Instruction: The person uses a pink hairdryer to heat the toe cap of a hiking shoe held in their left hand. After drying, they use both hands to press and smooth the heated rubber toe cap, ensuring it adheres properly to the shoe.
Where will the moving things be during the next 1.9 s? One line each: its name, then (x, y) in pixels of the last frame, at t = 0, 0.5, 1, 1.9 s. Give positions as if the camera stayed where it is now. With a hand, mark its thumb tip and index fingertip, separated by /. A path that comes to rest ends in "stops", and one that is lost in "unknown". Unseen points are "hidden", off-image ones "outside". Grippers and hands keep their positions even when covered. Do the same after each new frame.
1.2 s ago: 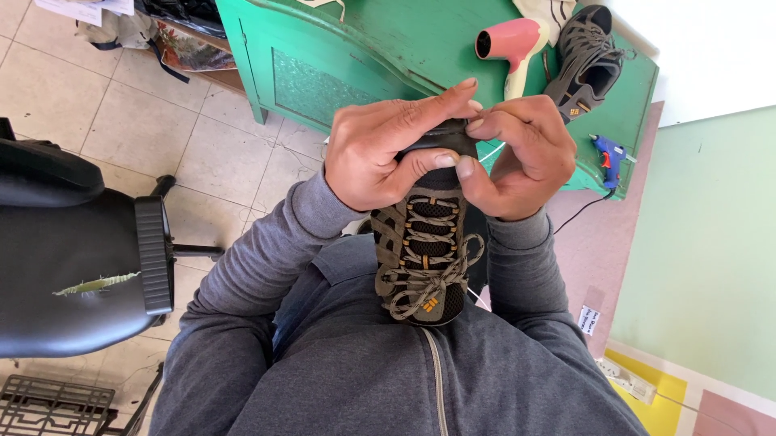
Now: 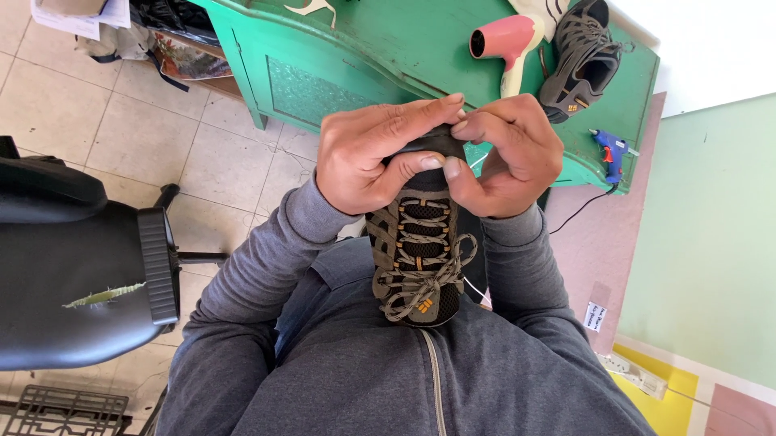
left hand: (441, 152)/(454, 102) (431, 142)/(441, 102) (413, 146)/(424, 114) (432, 141)/(428, 68)
right hand: (449, 154)/(461, 130) (442, 149)/(455, 126) (424, 167)/(455, 127) (440, 152)/(456, 124)

